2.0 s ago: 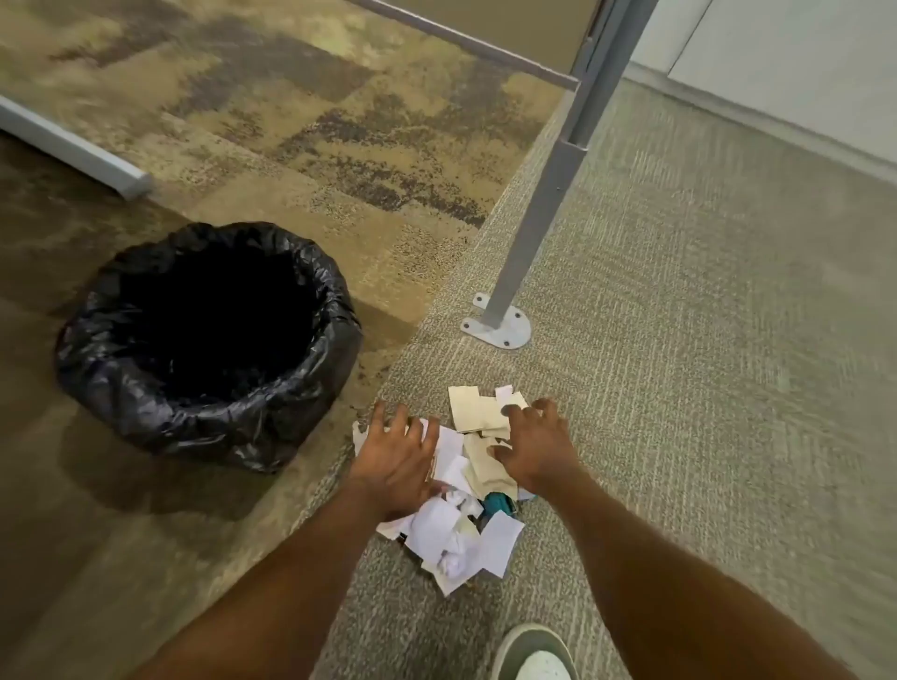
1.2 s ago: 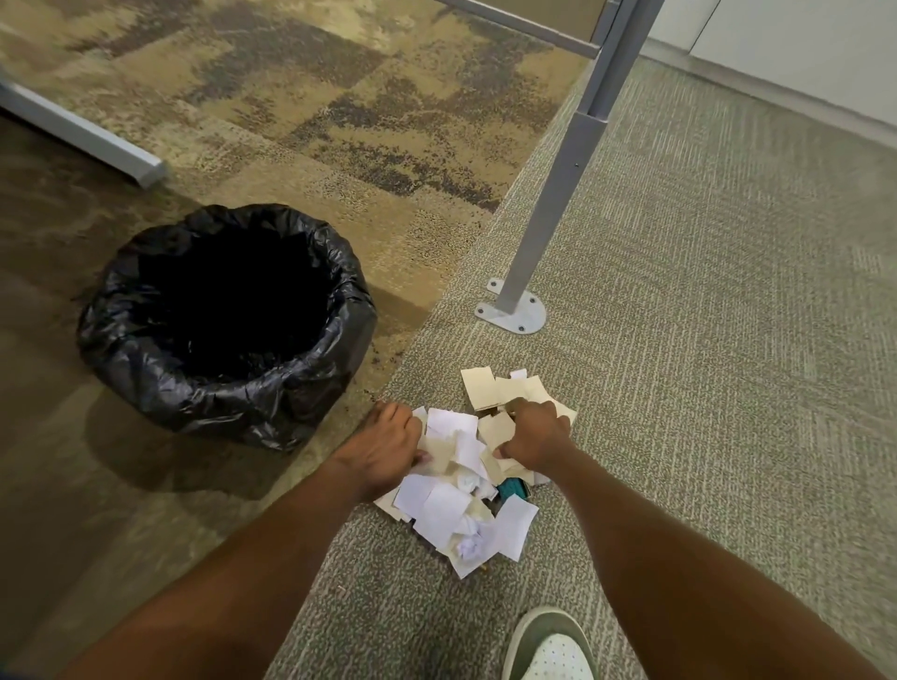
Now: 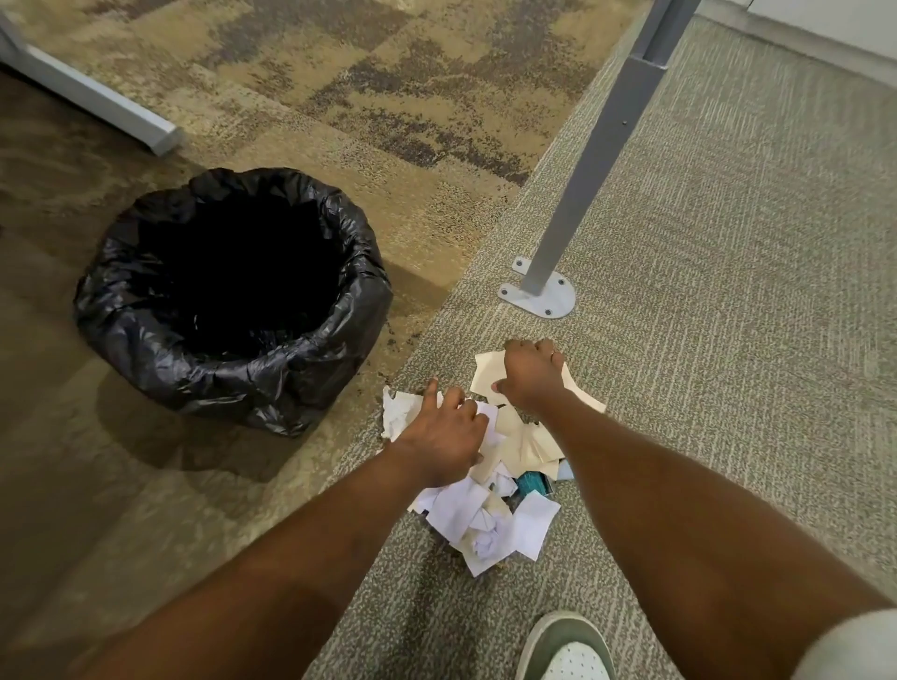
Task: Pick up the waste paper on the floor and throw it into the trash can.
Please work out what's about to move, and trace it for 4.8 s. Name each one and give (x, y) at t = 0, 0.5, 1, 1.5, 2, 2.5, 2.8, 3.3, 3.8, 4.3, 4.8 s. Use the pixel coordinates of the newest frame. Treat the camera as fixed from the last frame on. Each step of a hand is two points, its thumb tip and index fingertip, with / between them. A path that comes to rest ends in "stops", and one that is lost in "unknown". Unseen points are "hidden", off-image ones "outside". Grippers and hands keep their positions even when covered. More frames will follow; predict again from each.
bunch of beige paper scraps: (495, 377) (503, 380) (523, 369) (524, 433) (515, 446) (519, 448) (523, 448) (528, 409) (463, 259) (295, 252) (282, 267)
small bunch of white and beige scraps: (474, 426) (474, 421) (454, 416) (456, 443) (463, 440) (463, 445) (464, 440) (458, 424) (346, 270) (216, 272) (221, 258)
left hand: (479, 450)/(472, 417) (476, 454)/(476, 428) (444, 406)/(430, 409) (444, 460)/(434, 431) (439, 454)/(453, 386) (439, 433)/(450, 414) (455, 444)/(462, 415) (449, 417)/(454, 393) (335, 291)/(308, 268) (199, 288)/(159, 283) (171, 269)/(163, 279)
right hand: (493, 385)/(513, 357) (495, 373)/(501, 349) (518, 359)/(525, 354) (521, 430)/(519, 406) (515, 452)/(505, 404) (515, 449)/(508, 416) (523, 449)/(526, 427) (521, 410)/(515, 384) (461, 266)/(450, 241) (260, 245)/(279, 210) (284, 242)/(271, 225)

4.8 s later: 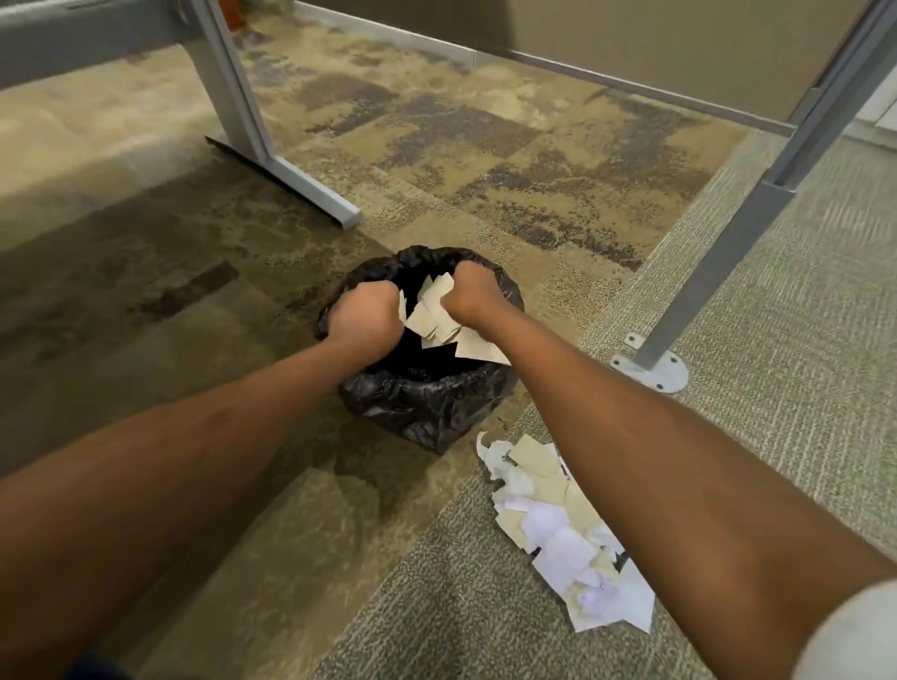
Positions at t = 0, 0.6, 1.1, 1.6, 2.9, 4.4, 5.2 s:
bunch of beige paper scraps: (443, 318) (451, 339) (457, 356) stops
small bunch of white and beige scraps: (401, 307) (413, 341) (423, 369) stops
beige card scraps with a white scrap: (721, 476) (721, 476) (721, 476) (721, 476) (721, 476) (665, 473) (681, 476)
bunch of white paper scraps: (558, 548) (558, 548) (558, 548) (556, 545) (538, 528) (537, 512) (558, 520)
left hand: (382, 310)/(382, 316) (494, 316)/(475, 270) (574, 476)/(594, 429) (551, 568)/(571, 472) (540, 540)/(527, 444) (545, 504)/(529, 478) (562, 512)/(546, 491)
right hand: (459, 299)/(460, 286) (485, 263)/(484, 243) (621, 429)/(619, 382) (580, 541)/(586, 472) (576, 555)/(561, 489) (645, 470)/(651, 457) (676, 486)/(689, 463)

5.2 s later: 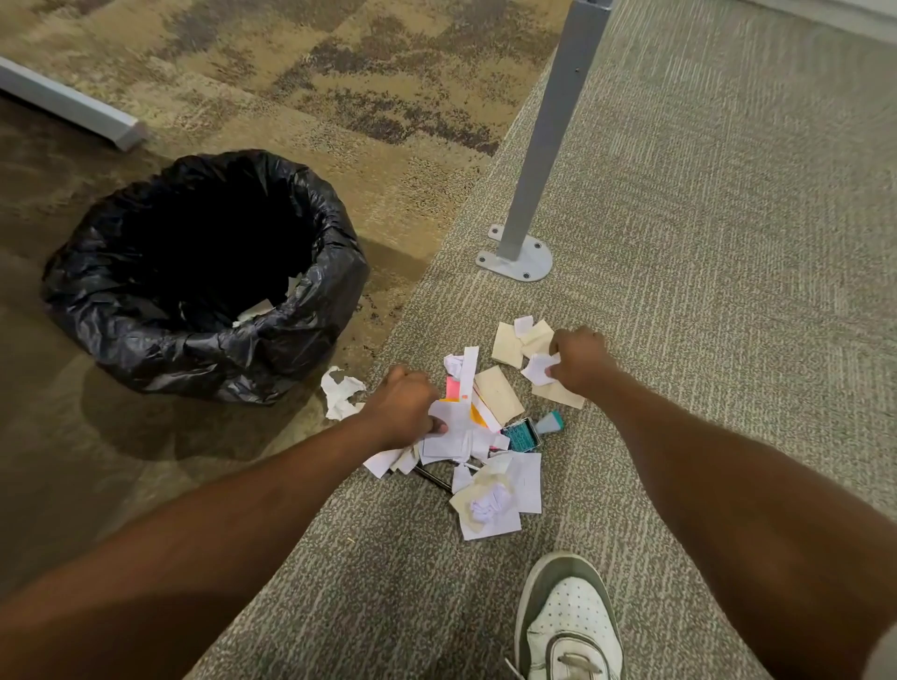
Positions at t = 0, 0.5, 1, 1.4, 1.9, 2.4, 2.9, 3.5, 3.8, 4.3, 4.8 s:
beige card scraps with a white scrap: (540, 363) (536, 348) (510, 338) (494, 350) (492, 351) (494, 355) (495, 358) (478, 346) (466, 332) (448, 289) (318, 119)
bunch of white paper scraps: (440, 435) (428, 427) (395, 415) (387, 444) (393, 449) (396, 455) (405, 459) (395, 447) (386, 447) (388, 417) (313, 283)
left hand: (443, 426)/(426, 409) (430, 414)/(424, 394) (397, 395)/(384, 384) (376, 424)/(376, 393) (382, 445)/(388, 396) (388, 448)/(390, 410) (400, 454)/(416, 407) (395, 453)/(394, 433) (382, 457)/(385, 436) (385, 428)/(377, 401) (300, 289)/(292, 249)
right hand: (549, 370)/(559, 345) (543, 360)/(557, 344) (510, 343)/(520, 324) (493, 349)/(515, 328) (493, 356)/(503, 304) (489, 360)/(504, 332) (489, 367)/(501, 339) (476, 355)/(486, 335) (461, 343)/(469, 321) (437, 299)/(433, 276) (305, 148)/(314, 110)

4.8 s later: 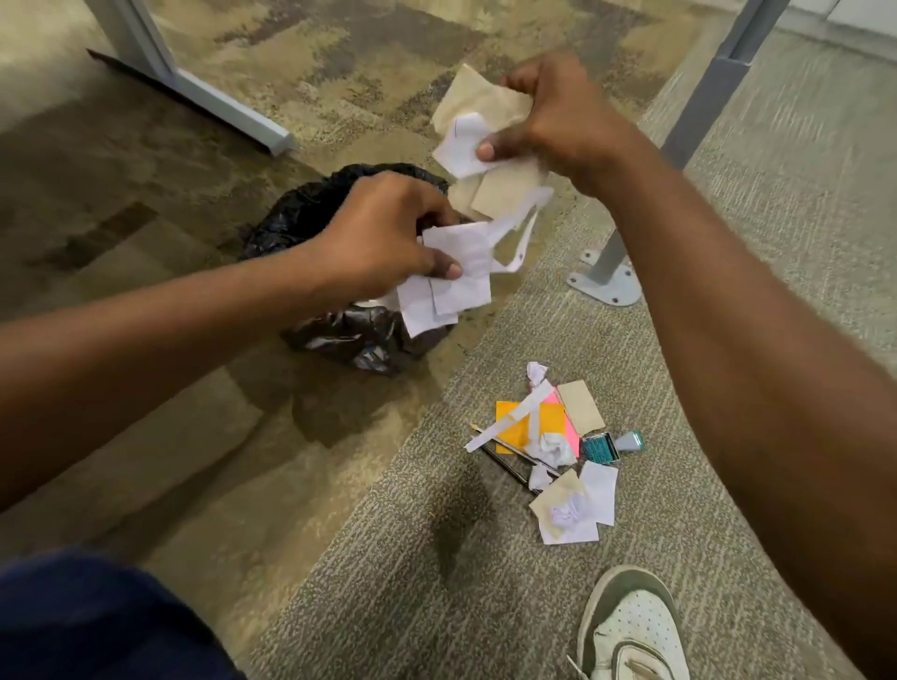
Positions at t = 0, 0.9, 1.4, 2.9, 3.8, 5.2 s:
beige card scraps with a white scrap: (484, 143) (406, 238) (408, 269) stops
bunch of white paper scraps: (446, 278) (371, 260) (378, 288) stops
beige paper piece: (580, 407) (580, 407) (580, 407) (585, 411) (548, 379) (598, 399)
bunch of white strips and crumpled paper: (544, 442) (544, 442) (544, 442) (550, 444) (569, 448) (564, 476)
left hand: (462, 276)/(460, 244) (362, 248)/(348, 238) (371, 241)/(352, 215) (524, 415)/(518, 398) (542, 442)/(542, 435) (514, 466)/(528, 452)
right hand: (479, 165)/(496, 137) (398, 224)/(422, 219) (412, 219)/(424, 209) (579, 415)/(562, 372) (545, 384)/(534, 357) (590, 411)/(583, 382)

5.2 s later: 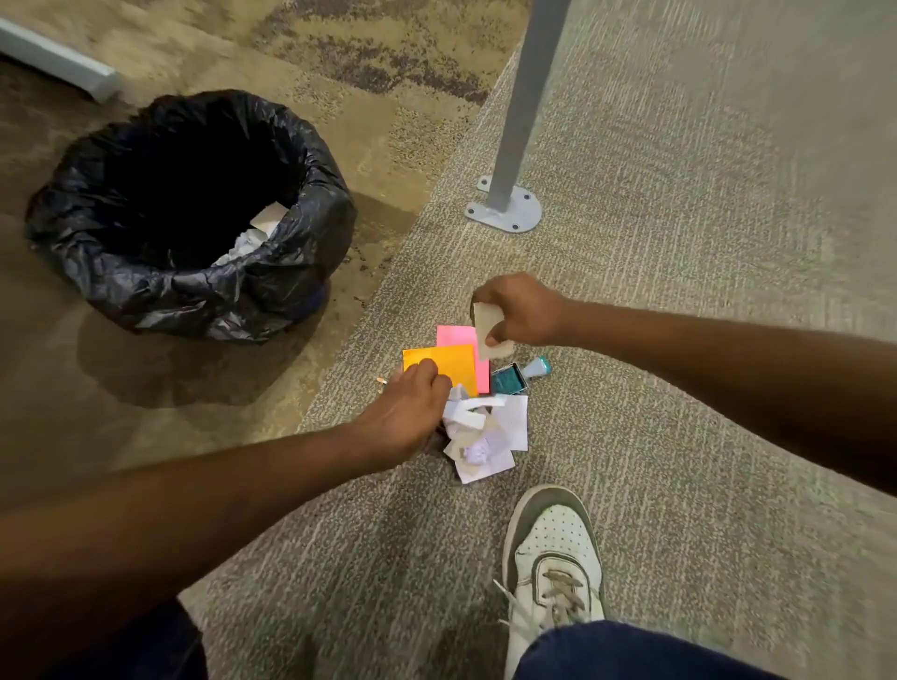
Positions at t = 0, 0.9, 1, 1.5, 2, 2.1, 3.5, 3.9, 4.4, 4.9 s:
beige paper piece: (492, 331) (452, 443) (452, 444) (459, 429) (486, 400) (487, 401) (514, 417) (514, 407) (466, 370) (305, 190)
bunch of white strips and crumpled paper: (469, 414) (411, 449) (412, 450) (428, 456) (475, 481) (481, 483) (511, 454) (513, 451) (442, 387) (296, 199)
left hand: (421, 414)/(434, 397) (375, 433)/(384, 423) (376, 435)/(383, 428) (391, 433)/(404, 434) (444, 458)/(448, 455) (444, 467)/(455, 462) (487, 452)/(486, 397) (494, 467)/(489, 396) (432, 416)/(413, 328) (317, 241)/(230, 143)
right hand: (490, 345)/(481, 316) (471, 439)/(441, 417) (473, 447)/(453, 417) (461, 436)/(450, 405) (479, 410)/(484, 389) (481, 410)/(486, 395) (521, 435)/(517, 404) (518, 425)/(519, 407) (474, 379)/(464, 374) (331, 231)/(333, 204)

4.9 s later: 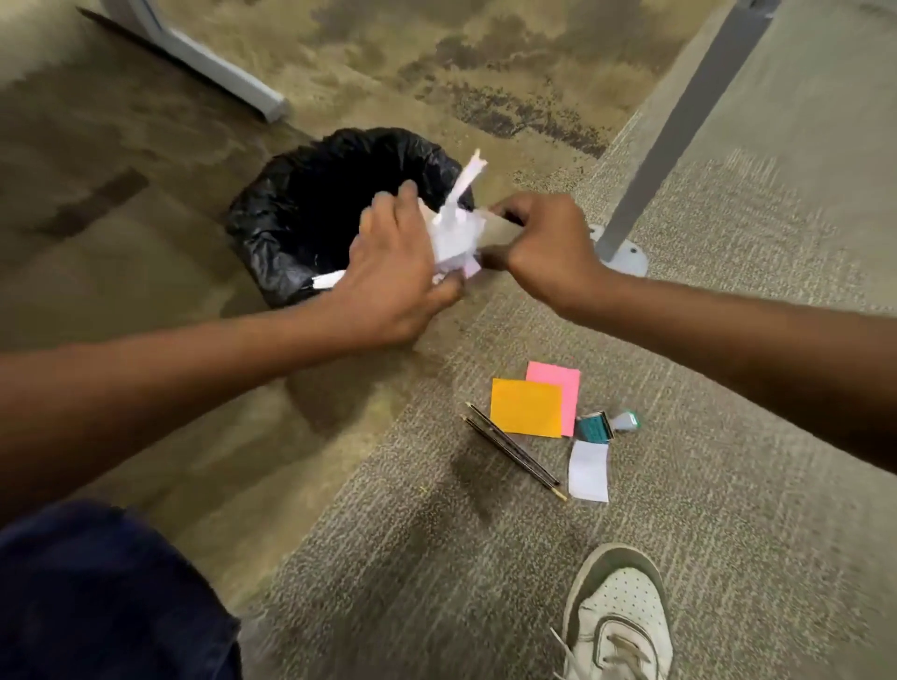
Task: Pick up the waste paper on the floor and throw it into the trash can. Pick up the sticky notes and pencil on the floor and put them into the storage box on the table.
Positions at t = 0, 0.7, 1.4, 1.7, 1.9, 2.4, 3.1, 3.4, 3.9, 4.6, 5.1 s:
beige paper piece: (493, 231) (408, 175) hidden hidden hidden hidden hidden hidden hidden hidden hidden
bunch of white strips and crumpled paper: (454, 231) (382, 172) (379, 261) stops
white paper slip: (589, 471) (589, 471) (589, 471) (589, 471) (589, 471) (579, 473) (434, 225) (378, 206) (411, 249) stops
left hand: (463, 270)/(410, 178) (379, 186)/(327, 137) (502, 334)/(516, 278) (546, 447)/(553, 392) (556, 477)/(552, 413) (562, 480)/(552, 410) (453, 242)/(400, 153) (385, 216)/(323, 143) (434, 274)/(389, 201) (495, 444)/(469, 382) (471, 430)/(442, 389)
right hand: (473, 262)/(479, 239) (405, 187)/(404, 191) (550, 259)/(534, 240) (597, 427)/(581, 398) (596, 478)/(580, 432) (582, 458)/(576, 436) (442, 214)/(450, 209) (381, 191)/(390, 190) (420, 214)/(425, 211) (515, 436)/(529, 423) (499, 452)/(513, 446)

